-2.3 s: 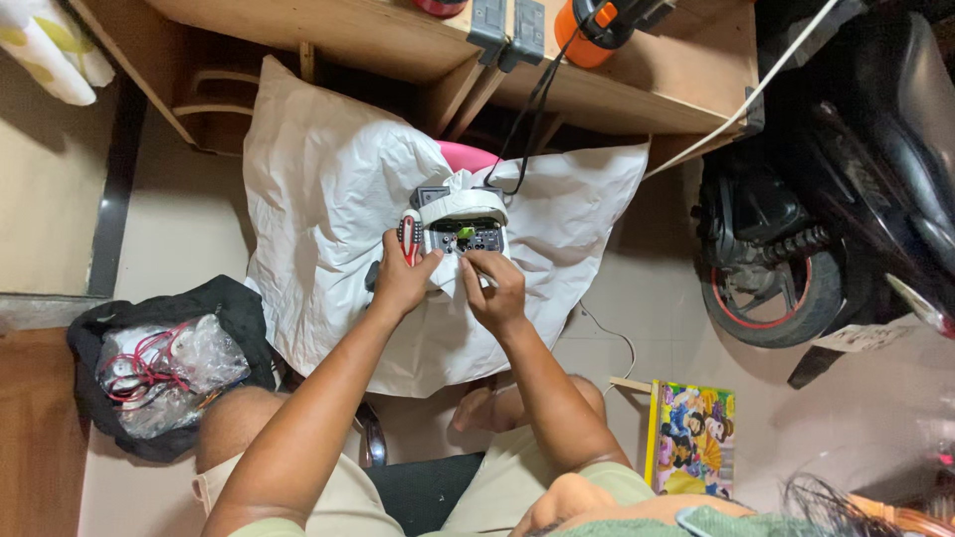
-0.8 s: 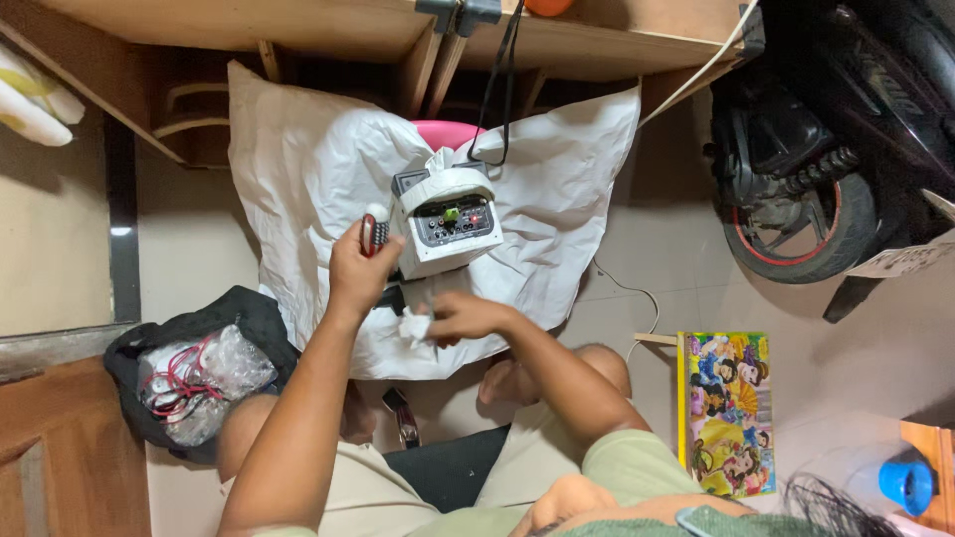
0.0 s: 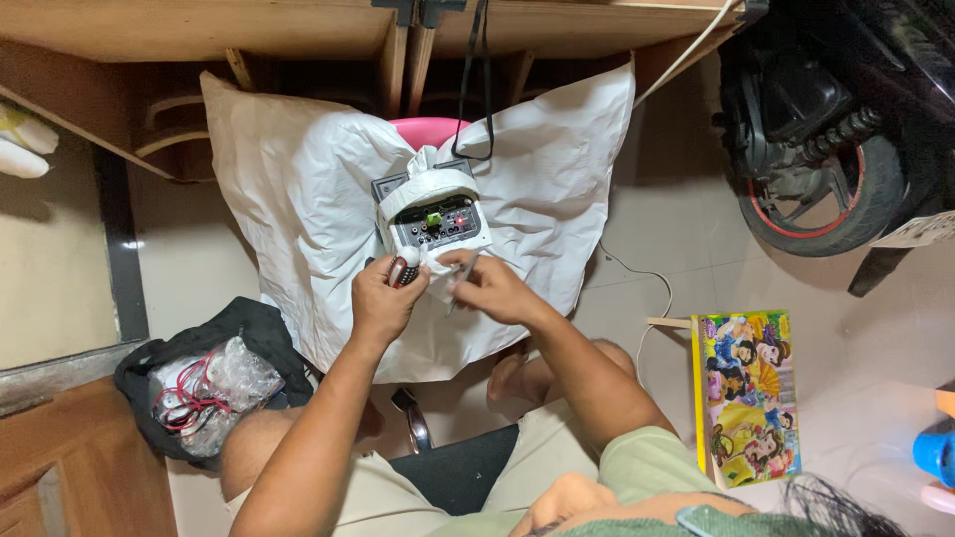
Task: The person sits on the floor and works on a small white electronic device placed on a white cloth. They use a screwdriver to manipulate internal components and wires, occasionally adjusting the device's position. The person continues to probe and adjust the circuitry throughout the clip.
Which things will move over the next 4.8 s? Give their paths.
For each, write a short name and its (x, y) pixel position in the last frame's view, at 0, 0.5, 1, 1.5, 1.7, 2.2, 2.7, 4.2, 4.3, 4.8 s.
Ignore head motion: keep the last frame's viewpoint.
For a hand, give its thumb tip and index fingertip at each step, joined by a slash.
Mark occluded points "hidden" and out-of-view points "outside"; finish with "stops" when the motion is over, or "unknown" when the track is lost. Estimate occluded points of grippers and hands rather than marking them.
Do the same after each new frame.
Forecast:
red and white tool with black dotted grip: (403, 270) (416, 256) (411, 252) (406, 247) (409, 246) (410, 249) (406, 247) stops
thin metal screwdriver: (461, 282) (472, 271) (463, 269) (463, 275) (462, 273) (466, 269) (472, 274) (473, 234) stops
left hand: (427, 272)/(419, 274) (431, 266)/(420, 260) (429, 253)/(413, 259) (428, 251)/(406, 251) (429, 251)/(408, 256) (430, 250)/(410, 256) (425, 252)/(407, 254) (420, 243)/(407, 242) (421, 248)/(406, 239) (419, 250)/(408, 249)
right hand: (455, 290)/(446, 272) (453, 268)/(455, 258) (445, 259)/(449, 254) (444, 260)/(449, 261) (443, 257)/(448, 257) (450, 260)/(452, 260) (453, 258)/(456, 260) (448, 230)/(452, 236) stops

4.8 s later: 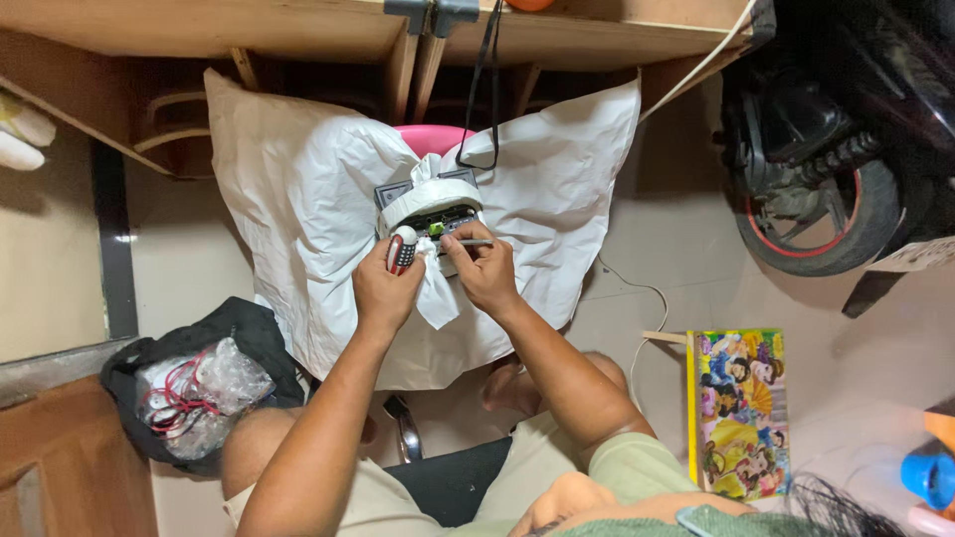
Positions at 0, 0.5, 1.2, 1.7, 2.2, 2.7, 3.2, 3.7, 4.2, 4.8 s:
red and white tool with black dotted grip: (400, 251) (395, 249) (393, 227) (396, 227) (390, 230) (355, 231) (371, 248) (414, 297) (429, 276) (328, 263)
thin metal screwdriver: (472, 242) (472, 238) (470, 220) (471, 220) (469, 236) (500, 243) (483, 270) (510, 256) (486, 275) (488, 259)
white tissue: (434, 288) (433, 284) (428, 264) (427, 266) (427, 269) (422, 276) (432, 266) (472, 294) (451, 273) (458, 262)
left hand: (420, 255)/(409, 254) (420, 251)/(408, 244) (414, 232)/(402, 229) (417, 230)/(406, 230) (413, 232)/(404, 239) (383, 249)/(386, 242) (404, 262)/(403, 253) (424, 321)/(431, 309) (449, 278)/(437, 269) (388, 252)/(380, 239)
right hand: (449, 241)/(455, 247) (453, 233)/(455, 238) (450, 215)/(451, 225) (450, 219)/(452, 228) (450, 230)/(453, 235) (488, 236)/(474, 230) (465, 276)/(463, 265) (494, 257)/(493, 257) (454, 263)/(459, 261) (475, 250)/(474, 243)

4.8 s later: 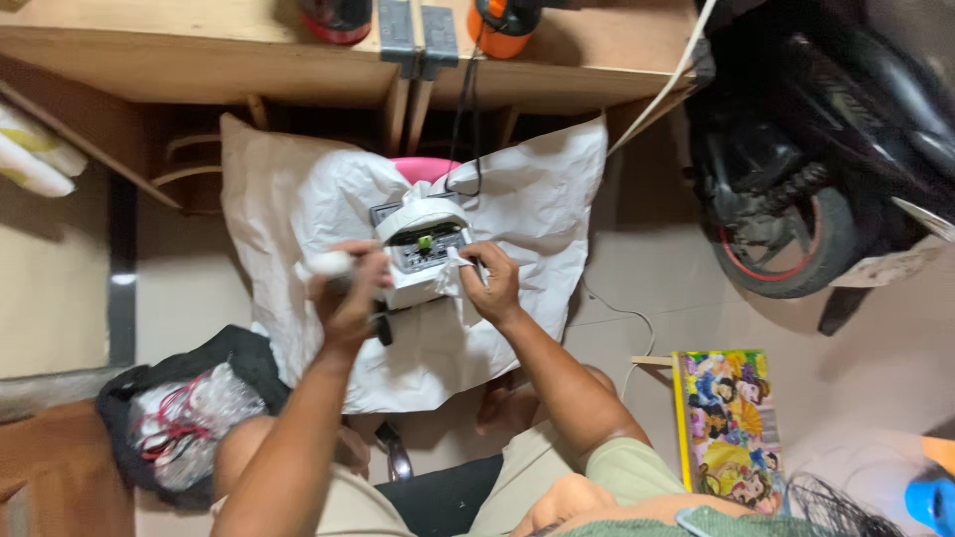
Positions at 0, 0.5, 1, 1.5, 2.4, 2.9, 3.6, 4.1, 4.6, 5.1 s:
red and white tool with black dotted grip: (331, 270) hidden hidden hidden (427, 300) (420, 287) (436, 318) hidden hidden hidden
thin metal screwdriver: (479, 270) (477, 266) (462, 266) (469, 267) (460, 274) (460, 277) (458, 276) (454, 272) (470, 270) (466, 281)
white tissue: (451, 273) (461, 264) (446, 258) (457, 255) (432, 278) (437, 280) (429, 278) stops
left hand: (387, 260)/(379, 249) (337, 351)/(327, 344) (363, 352)/(355, 345) (361, 320)/(351, 311) (431, 304)/(425, 265) (433, 300)/(430, 262) (428, 327)/(430, 307) (426, 296)/(421, 278) (421, 293)/(422, 271) (416, 289)/(414, 275)
right hand: (467, 263)/(466, 255) (469, 256)/(467, 243) (449, 258)/(450, 247) (456, 252)/(460, 250) (443, 269)/(440, 258) (443, 277)/(441, 264) (442, 270)/(439, 264) (431, 265)/(435, 261) (450, 267)/(449, 266) (446, 277)/(443, 271)

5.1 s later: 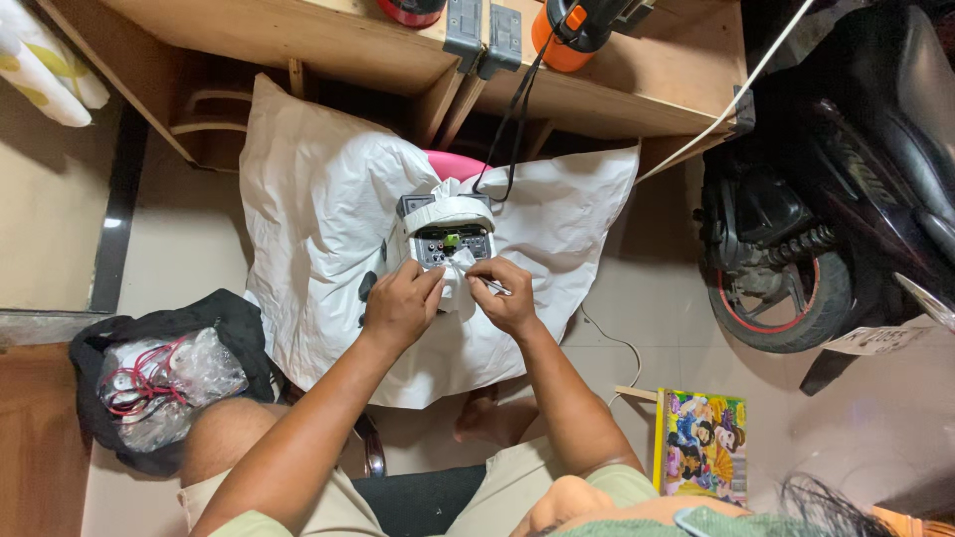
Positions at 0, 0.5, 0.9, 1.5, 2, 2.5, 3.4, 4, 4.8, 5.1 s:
thin metal screwdriver: (491, 285) (481, 286) (489, 285) (492, 281) (494, 277) (494, 282) (486, 287) (486, 292) (512, 282) (482, 288)
left hand: (443, 284)/(443, 270) (441, 284)/(439, 271) (440, 283)/(438, 274) (446, 286)/(449, 267) (453, 289)/(452, 262) (452, 290)/(452, 265) (442, 284)/(442, 271) (446, 288)/(448, 270) (420, 259)/(416, 253) (427, 266)/(424, 257)
right hand: (472, 278)/(470, 271) (467, 280)/(464, 273) (471, 278)/(469, 271) (476, 274)/(474, 268) (478, 269)/(476, 262) (475, 276)/(472, 268) (473, 282)/(469, 276) (473, 284)/(473, 278) (494, 272)/(493, 268) (465, 279)/(465, 272)

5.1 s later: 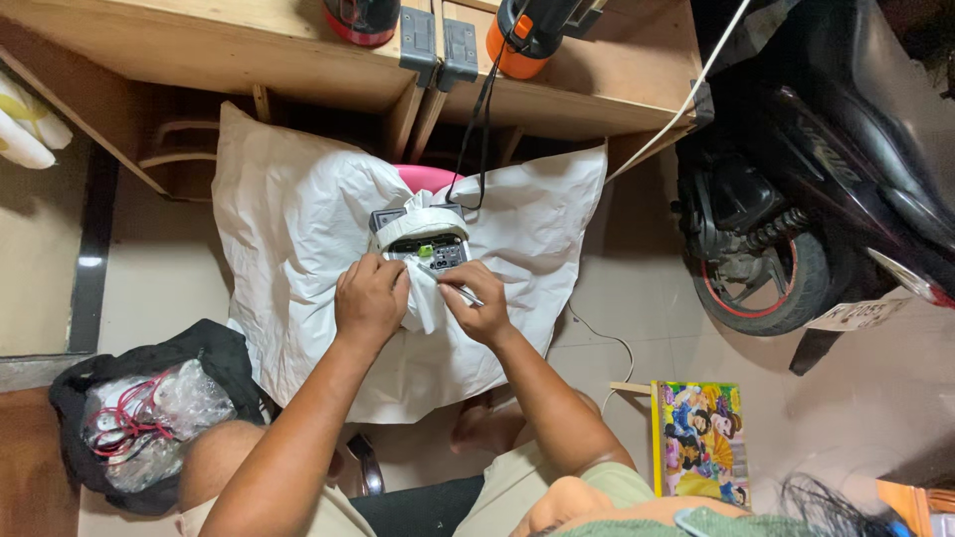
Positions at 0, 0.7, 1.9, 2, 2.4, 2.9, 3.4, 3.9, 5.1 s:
thin metal screwdriver: (464, 294) (477, 269) (502, 299) (501, 305) (492, 304) (479, 306) (491, 302) (474, 310) (476, 302)
white tissue: (422, 292) (434, 294) (465, 281) (464, 282) (463, 289) (460, 283) (461, 294) (456, 279) (452, 288)
left hand: (408, 277)/(404, 268) (409, 280)/(409, 263) (456, 286)/(447, 283) (457, 285)/(448, 282) (459, 291)/(455, 281) (457, 295)/(453, 279) (453, 291)/(451, 275) stops
right hand: (446, 287)/(445, 280) (454, 264)/(453, 261) (485, 294)/(484, 289) (483, 295)/(484, 290) (477, 296)/(476, 288) (465, 298)/(465, 287) (480, 294)/(481, 287) (464, 299)/(463, 287) (463, 295)/(461, 284)

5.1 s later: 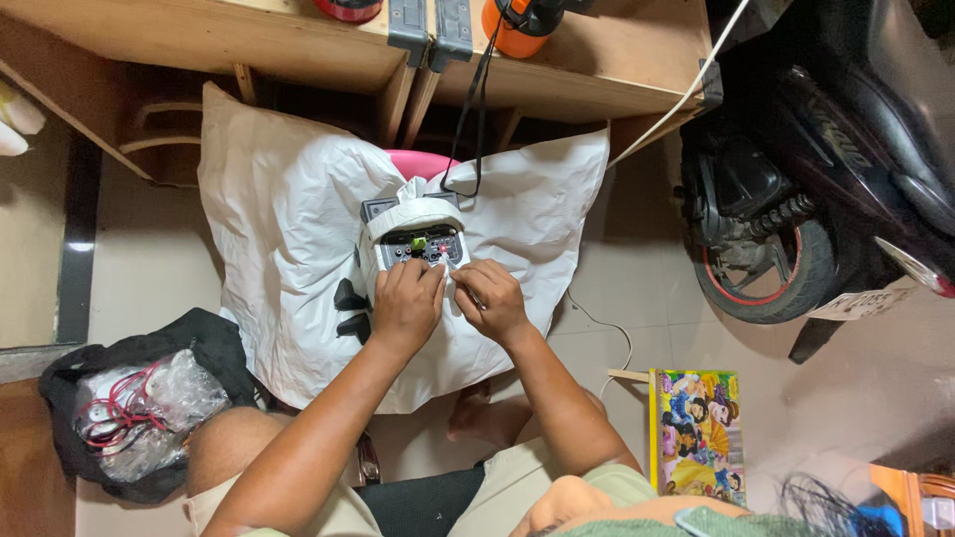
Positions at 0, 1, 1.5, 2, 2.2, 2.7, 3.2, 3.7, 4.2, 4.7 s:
thin metal screwdriver: (470, 295) (466, 302) (467, 301) (476, 296) (478, 294) (479, 288) (476, 287) (486, 283) (493, 286) (502, 286)
white tissue: (446, 280) (447, 279) (447, 281) (446, 288) (444, 288) (446, 284) (447, 285) (454, 283) (461, 295) (471, 290)
right hand: (457, 287)/(455, 276) (455, 291)/(453, 282) (456, 290)/(453, 280) (463, 288)/(461, 280) (465, 287)/(462, 277) (463, 281)/(461, 273) (464, 283)/(461, 276) (472, 277)/(469, 270) (480, 285)/(479, 272) (487, 283)/(485, 273)

